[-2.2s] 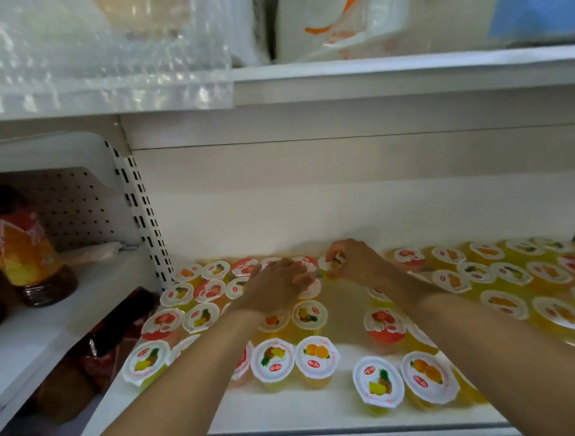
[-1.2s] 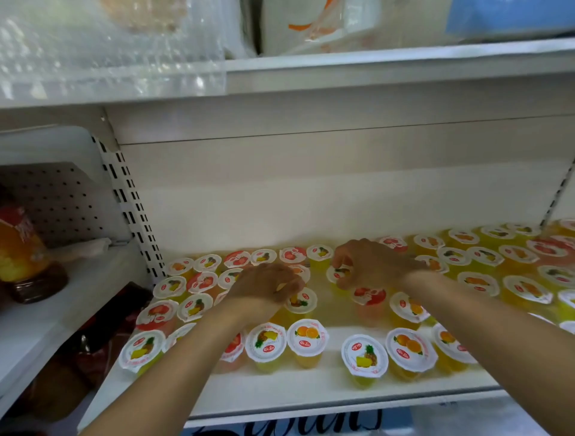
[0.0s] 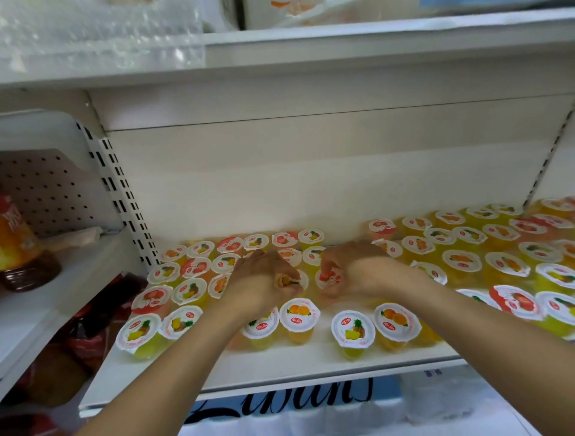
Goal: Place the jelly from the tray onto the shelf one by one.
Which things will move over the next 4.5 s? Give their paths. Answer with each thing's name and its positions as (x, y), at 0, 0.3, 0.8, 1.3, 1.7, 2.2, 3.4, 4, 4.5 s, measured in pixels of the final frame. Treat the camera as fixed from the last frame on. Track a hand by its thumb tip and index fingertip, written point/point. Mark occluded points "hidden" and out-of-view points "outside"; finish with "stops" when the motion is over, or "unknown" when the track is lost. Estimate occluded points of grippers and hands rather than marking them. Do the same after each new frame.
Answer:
pineapple jelly cup: (353, 330) (353, 330) (353, 330) (336, 309) stops
strawberry jelly cup: (382, 227) (382, 227) (382, 227) (382, 227) (382, 227) (385, 222) (339, 231) stops
orange jelly cup: (387, 248) (387, 248) (387, 248) (387, 248) (387, 248) (387, 248) (387, 248) (371, 249) (347, 252)
left hand: (303, 281)/(301, 273) (302, 282)/(300, 274) (318, 336)/(310, 303) (308, 334)/(309, 308) (314, 290)/(311, 277) (319, 238)/(319, 233) (321, 234)/(319, 235) (320, 252)/(323, 250) (317, 250)/(322, 246)
right hand: (321, 293)/(323, 271) (312, 291)/(318, 273) (345, 366)/(325, 310) (340, 336)/(340, 303) (325, 317)/(341, 296) (372, 223)/(378, 211) (334, 234)/(337, 223) (366, 260)/(359, 239) (341, 265)/(341, 250)

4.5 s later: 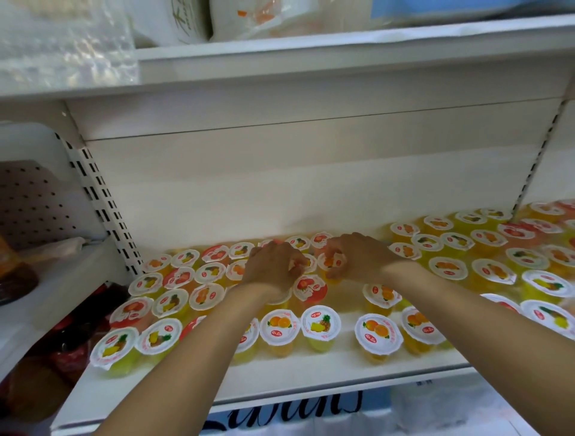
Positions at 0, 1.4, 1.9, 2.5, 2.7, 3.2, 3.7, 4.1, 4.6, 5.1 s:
orange jelly cup: (382, 294) (344, 284) stops
orange jelly cup: (378, 334) (378, 334) (378, 334) (360, 320) stops
orange jelly cup: (404, 229) (404, 229) (404, 229) (404, 229) (404, 229) (406, 225) (388, 230) (348, 237) stops
orange jelly cup: (405, 251) (405, 251) (405, 251) (405, 251) (405, 251) (405, 251) (405, 251) (405, 251) (405, 250) (370, 254)
left hand: (302, 259)/(307, 255) (319, 289)/(321, 292) (319, 292)/(322, 288) (332, 341)/(335, 311) (336, 343)/(335, 312) (334, 249)/(329, 237) (327, 245)/(333, 237) (327, 246)/(330, 238) (339, 259)/(338, 249) (340, 259)/(335, 251)
right hand: (326, 274)/(326, 259) (334, 297)/(338, 282) (335, 290)/(338, 285) (353, 334)/(346, 303) (352, 334)/(347, 302) (396, 229)/(395, 216) (386, 240)/(384, 228) (350, 249)/(346, 235) (402, 262)/(387, 245) (369, 268)/(361, 249)

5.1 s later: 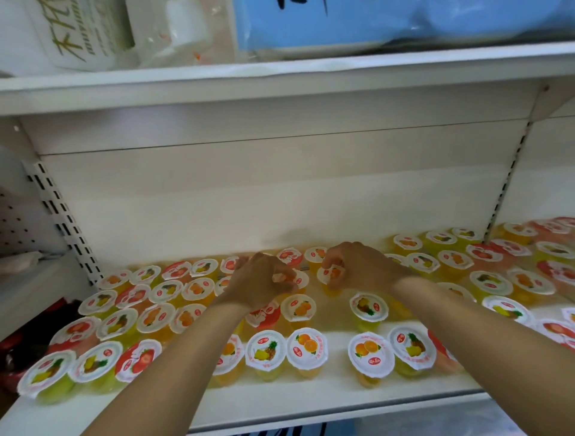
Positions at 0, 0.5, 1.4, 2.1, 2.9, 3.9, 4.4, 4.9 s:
pineapple jelly cup: (368, 307) (368, 307) (336, 299) stops
orange jelly cup: (370, 355) (370, 355) (370, 355) (369, 351) (349, 339) stops
orange jelly cup: (407, 242) (407, 242) (407, 242) (407, 242) (407, 242) (405, 238) (364, 244) (348, 251)
left hand: (299, 279)/(297, 270) (298, 275)/(298, 267) (314, 307)/(303, 291) (330, 385)/(316, 315) (332, 370)/(312, 330) (329, 258)/(325, 256) (325, 251)/(321, 258) (328, 255)/(329, 250)
right hand: (329, 289)/(323, 269) (321, 280)/(320, 268) (337, 314)/(322, 295) (358, 384)/(331, 327) (333, 369)/(338, 327) (393, 238)/(401, 227) (353, 250)/(352, 236) (339, 258)/(337, 242)

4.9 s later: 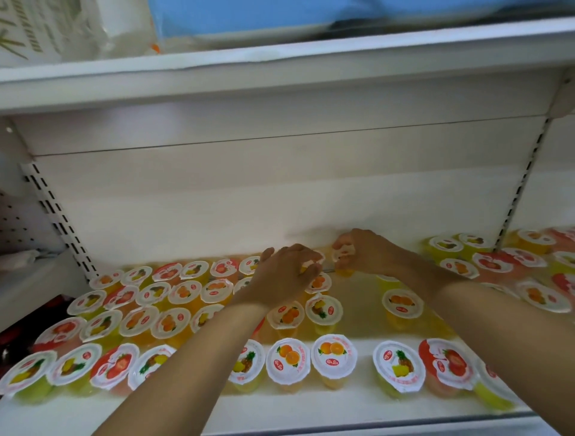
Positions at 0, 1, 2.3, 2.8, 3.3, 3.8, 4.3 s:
pineapple jelly cup: (388, 278) (388, 278) (345, 277) stops
orange jelly cup: (402, 303) (402, 303) (402, 303) (402, 303) (376, 301) (359, 302) (359, 305)
left hand: (318, 262)/(321, 255) (324, 264)/(323, 254) (321, 284)/(319, 281) (336, 299)/(334, 286) (338, 312)/(335, 304) (339, 311)/(335, 302) (358, 378)/(346, 338)
right hand: (334, 265)/(333, 247) (336, 259)/(341, 255) (340, 289)/(336, 273) (375, 312)/(364, 279) (369, 318)/(357, 288) (347, 322)/(344, 294) (389, 404)/(364, 338)

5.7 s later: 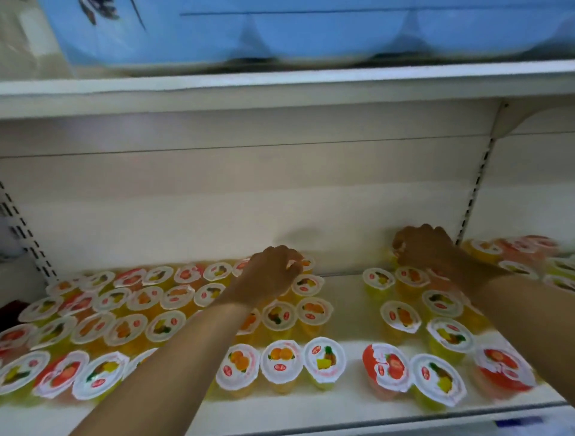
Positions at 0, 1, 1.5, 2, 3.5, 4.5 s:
pineapple jelly cup: (401, 246) (328, 259) stops
pineapple jelly cup: (378, 278) (377, 275) (376, 274) (339, 279) stops
orange jelly cup: (401, 316) (401, 316) (401, 316) (401, 316) (352, 311) (351, 308)
strawberry jelly cup: (387, 367) (387, 367) (387, 367) (387, 367) (387, 367) (369, 350)
left hand: (300, 263)/(301, 257) (305, 270)/(305, 259) (308, 281)/(313, 282) (307, 283)/(312, 281) (336, 326)/(332, 314) (332, 375)/(332, 340)
right hand: (399, 256)/(395, 244) (322, 270)/(323, 258) (370, 292)/(364, 268) (331, 293)/(330, 275) (350, 324)/(344, 310) (355, 364)/(355, 335)

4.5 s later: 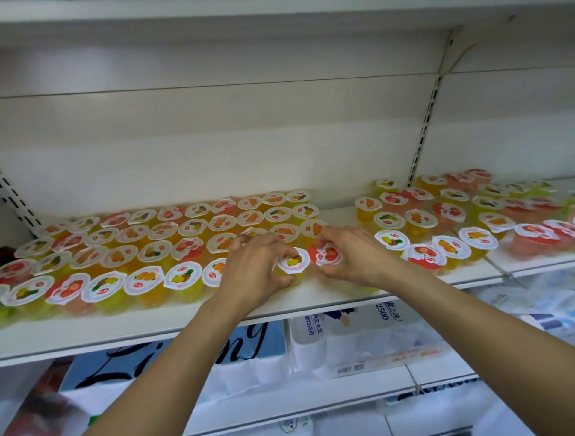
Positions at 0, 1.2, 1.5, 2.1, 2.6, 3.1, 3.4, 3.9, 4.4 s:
orange jelly cup: (368, 204) (362, 201) (326, 194) stops
pineapple jelly cup: (389, 220) (389, 220) (389, 220) (389, 220) (385, 216) (330, 207) stops
pineapple jelly cup: (392, 239) (392, 239) (392, 239) (392, 239) (392, 239) (392, 239) (392, 239) (384, 239) (342, 226)
left hand: (297, 273)/(297, 249) (305, 193)/(303, 191) (305, 196)/(306, 193) (308, 200)/(310, 195) (306, 211)/(311, 211) (305, 213)/(311, 211) (308, 215)/(313, 210) (319, 230)/(320, 226) (316, 232)/(319, 226)
right hand: (315, 264)/(316, 245) (358, 212)/(351, 196) (324, 197)/(323, 188) (354, 204)/(351, 197) (388, 228)/(365, 213) (327, 210)/(328, 204) (330, 207)/(328, 203) (380, 249)/(366, 226) (334, 231)/(339, 220)

